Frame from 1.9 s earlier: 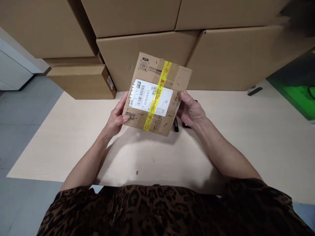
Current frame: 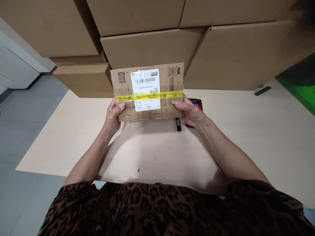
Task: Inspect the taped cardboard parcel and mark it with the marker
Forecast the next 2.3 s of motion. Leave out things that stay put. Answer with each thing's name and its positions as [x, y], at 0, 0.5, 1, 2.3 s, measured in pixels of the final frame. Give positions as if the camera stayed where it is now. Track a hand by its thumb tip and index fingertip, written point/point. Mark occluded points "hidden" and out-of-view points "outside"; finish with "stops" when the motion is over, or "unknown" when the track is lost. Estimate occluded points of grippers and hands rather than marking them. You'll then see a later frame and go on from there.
small cardboard parcel with yellow tape: [148, 92] [152, 92] [148, 103] [161, 106]
left hand: [124, 105]/[126, 93] [101, 98]/[126, 89] [102, 97]/[126, 92] [130, 109]/[131, 102]

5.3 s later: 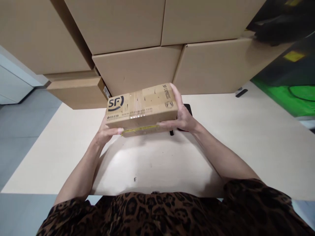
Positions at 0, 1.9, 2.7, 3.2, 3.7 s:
small cardboard parcel with yellow tape: [142, 109] [152, 103] [151, 99] [138, 100] [136, 97]
left hand: [122, 129]/[121, 109] [111, 108]/[125, 112] [122, 111]/[128, 130] [116, 111]/[119, 108] [110, 114]/[102, 99]
right hand: [161, 123]/[164, 83] [175, 98]/[166, 104] [174, 93]/[163, 93] [168, 98]/[166, 91] [168, 96]/[159, 103]

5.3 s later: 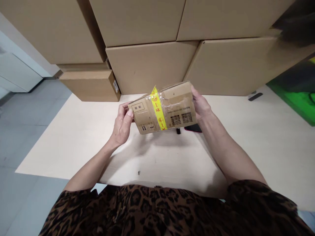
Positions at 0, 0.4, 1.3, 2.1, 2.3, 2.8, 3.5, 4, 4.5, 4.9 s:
small cardboard parcel with yellow tape: [163, 109] [161, 103] [153, 102] [154, 102] [153, 102] [157, 97] [144, 84] [149, 84] stops
black marker pen: [178, 131] [178, 131] [181, 122] [216, 118] [193, 107] [174, 58] [121, 29] [183, 16] [156, 33] [158, 36]
left hand: [132, 110]/[135, 104] [140, 115]/[137, 99] [137, 110]/[133, 104] [145, 124]/[142, 105] [142, 121]/[138, 106] [153, 123]/[143, 113] [141, 102]/[125, 80] [145, 87]/[139, 75] stops

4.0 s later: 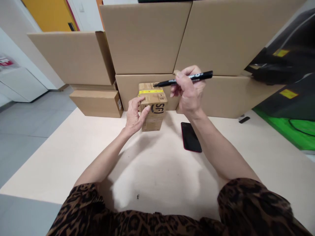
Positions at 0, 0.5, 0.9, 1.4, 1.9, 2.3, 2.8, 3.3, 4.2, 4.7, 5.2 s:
black marker pen: [184, 79] [167, 83] [167, 81] [184, 93] [160, 135] stops
smartphone with red case: [191, 137] [191, 137] [191, 137] [191, 137] [191, 137] [189, 135] [187, 134] [168, 117] [161, 106] [165, 111] [199, 137]
left hand: [148, 108]/[144, 98] [149, 109]/[144, 99] [149, 109]/[143, 99] [148, 109]/[143, 99] [149, 110]/[143, 97] [150, 111]/[143, 96] [159, 125]/[152, 110] [166, 127]/[162, 118] [157, 118]/[153, 109] [160, 121]/[159, 110] [139, 108]/[139, 102]
right hand: [176, 69]/[177, 80] [154, 82]/[160, 90] [153, 88]/[160, 90] [164, 102]/[169, 105] [175, 141]/[170, 137] [182, 136]/[197, 124] [182, 131]/[188, 130] [167, 115]/[173, 104] [161, 114]/[165, 102] [168, 116]/[171, 105] [202, 135]/[207, 134]

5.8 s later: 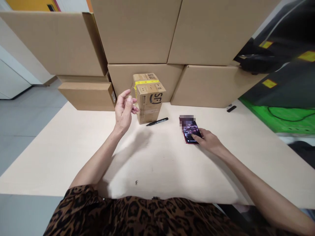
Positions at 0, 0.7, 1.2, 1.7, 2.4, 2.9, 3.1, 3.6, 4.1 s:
small cardboard parcel with yellow tape: [149, 98] [149, 98] [153, 97] [162, 95] [149, 99] [157, 86] [149, 90] [151, 100] [144, 95]
left hand: [132, 96]/[131, 92] [136, 101]/[135, 98] [148, 111]/[144, 97] [144, 109]/[135, 95] [137, 103]/[134, 92] unknown
right hand: [192, 135]/[194, 133] [192, 135]/[196, 136] [146, 109]/[172, 86] [182, 88]/[179, 82] [159, 103]/[158, 97] [167, 96]/[165, 91] [175, 91]/[173, 88] [166, 103]/[167, 87] [170, 105]/[171, 77]

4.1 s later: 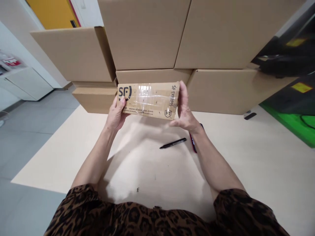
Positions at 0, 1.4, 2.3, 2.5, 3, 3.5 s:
small cardboard parcel with yellow tape: [148, 100] [157, 108] [155, 103] [153, 103] [153, 98] [158, 99]
left hand: [125, 98]/[127, 93] [135, 111]/[132, 93] [126, 121]/[131, 86] [107, 93]/[126, 84] [119, 109]/[116, 85] [124, 119]/[124, 88]
right hand: [174, 111]/[177, 81] [176, 108]/[181, 84] [186, 89]/[167, 89] [190, 100]/[179, 81] [189, 92]/[169, 83] [185, 93]/[182, 92]

